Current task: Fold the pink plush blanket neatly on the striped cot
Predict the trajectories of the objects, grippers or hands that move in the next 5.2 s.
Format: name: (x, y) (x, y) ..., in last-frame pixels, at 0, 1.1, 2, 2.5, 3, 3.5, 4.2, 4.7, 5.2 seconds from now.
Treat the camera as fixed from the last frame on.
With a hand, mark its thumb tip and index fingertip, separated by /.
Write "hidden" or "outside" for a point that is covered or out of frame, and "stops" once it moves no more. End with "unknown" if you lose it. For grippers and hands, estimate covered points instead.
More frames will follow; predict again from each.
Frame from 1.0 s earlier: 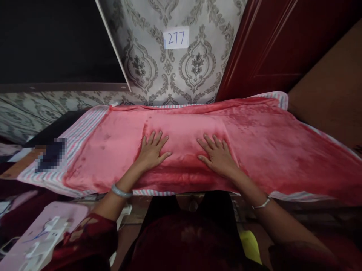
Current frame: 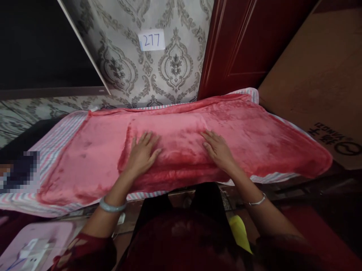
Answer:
left hand: (160, 148)/(159, 137) (178, 153)/(177, 141) (155, 121)/(154, 116) (149, 123)/(145, 118) (150, 124)/(146, 119) (153, 128)/(153, 123) (173, 162)/(176, 148) (174, 162)/(176, 147) (154, 160)/(150, 145)
right hand: (202, 142)/(199, 133) (184, 147)/(184, 136) (176, 114)/(178, 107) (181, 118)/(183, 118) (181, 120)/(183, 119) (179, 117)/(181, 114) (161, 126)/(161, 120) (161, 127)/(161, 120) (134, 135)/(131, 127)

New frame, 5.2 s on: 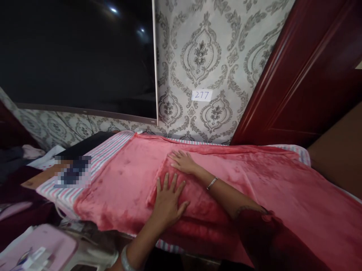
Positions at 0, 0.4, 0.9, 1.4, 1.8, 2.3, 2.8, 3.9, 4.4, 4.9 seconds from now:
left hand: (185, 199)/(185, 180) (184, 203)/(185, 183) (183, 197)/(184, 181) (222, 210)/(227, 191) (224, 218)/(232, 199) (225, 217)/(232, 199) (229, 215)/(232, 195) (186, 189)/(183, 176) (209, 219)/(216, 202) (209, 219)/(217, 203)
right hand: (170, 164)/(168, 154) (172, 160)/(171, 151) (172, 158)/(172, 149) (214, 165)/(212, 157) (215, 164)/(213, 156) (218, 160)/(216, 155) (226, 182)/(225, 170) (228, 187)/(227, 175) (199, 171)/(197, 160) (202, 157)/(202, 154)

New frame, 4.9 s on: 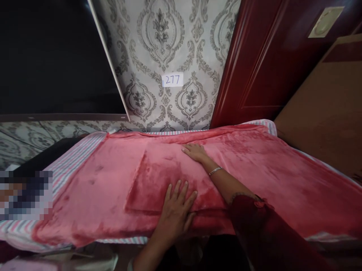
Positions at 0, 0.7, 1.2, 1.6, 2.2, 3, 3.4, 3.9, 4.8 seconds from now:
left hand: (192, 210)/(197, 193) (182, 213)/(186, 192) (182, 215)/(187, 193) (183, 216)/(187, 193) (162, 202)/(162, 184) (161, 201)/(161, 184) (160, 199)/(160, 183) (189, 210)/(193, 191) (189, 206)/(192, 188)
right hand: (182, 149)/(182, 146) (161, 168)/(158, 157) (164, 152)/(165, 146) (165, 152)/(165, 146) (144, 164)/(143, 154) (146, 152)/(146, 145) (163, 159)/(162, 150) (172, 159)/(169, 150) (179, 153)/(178, 144)

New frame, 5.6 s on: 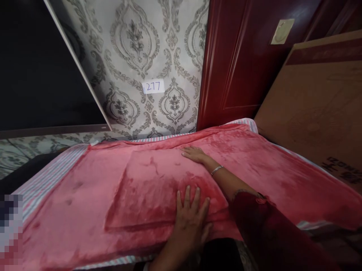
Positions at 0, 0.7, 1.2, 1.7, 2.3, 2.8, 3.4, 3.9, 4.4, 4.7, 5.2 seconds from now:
folded pink plush blanket: (165, 185) (165, 185) (165, 185) (165, 185) (172, 186) (173, 179) (171, 180) (174, 186) (175, 189) stops
left hand: (207, 222)/(210, 199) (209, 221)/(210, 196) (126, 193)/(121, 182) (127, 196)/(122, 182) (122, 201)/(121, 193) unknown
right hand: (181, 153)/(180, 149) (211, 155)/(209, 150) (214, 177)/(214, 169) (212, 189)/(214, 171) (213, 191)/(215, 174) (215, 182)/(214, 171) (205, 162)/(203, 148) (203, 171)/(202, 159) (129, 258)/(112, 243) (130, 261)/(115, 237) (130, 260)/(112, 236)

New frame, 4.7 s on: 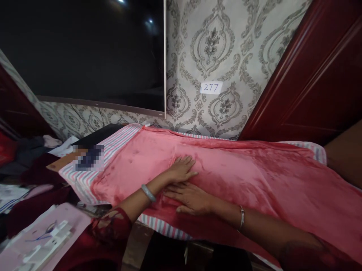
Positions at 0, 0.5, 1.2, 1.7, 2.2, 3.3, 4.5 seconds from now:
left hand: (197, 173)/(197, 162) (190, 156)/(185, 148) (192, 156)/(187, 146) (195, 167)/(195, 153) (194, 164)/(193, 151) (212, 174)/(217, 161) (248, 168)/(250, 158)
right hand: (173, 215)/(163, 194) (175, 214)/(163, 191) (173, 218)/(162, 196) (171, 226)/(161, 203) (171, 223)/(160, 202) (201, 229)/(190, 202) (238, 204)/(234, 183)

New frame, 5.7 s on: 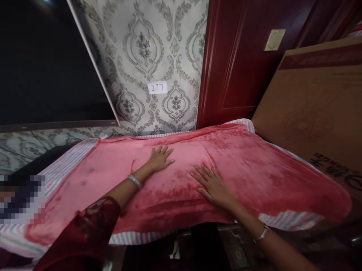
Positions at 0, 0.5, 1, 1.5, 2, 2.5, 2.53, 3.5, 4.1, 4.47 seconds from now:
left hand: (175, 160)/(173, 149) (176, 176)/(178, 162) (180, 207)/(187, 187) (181, 208)/(188, 190) (169, 210)/(171, 187) (164, 212)/(167, 190) (164, 212)/(166, 190) (147, 215)/(147, 195) (146, 212)/(147, 194) (143, 211)/(144, 193)
right hand: (196, 188)/(190, 174) (197, 181)/(192, 171) (165, 159)/(164, 150) (165, 155)/(165, 148) (152, 159)/(152, 150) (146, 156)/(147, 152) (146, 156)/(147, 152) (131, 161)/(137, 154) (135, 158)/(137, 149) (188, 171)/(187, 160)

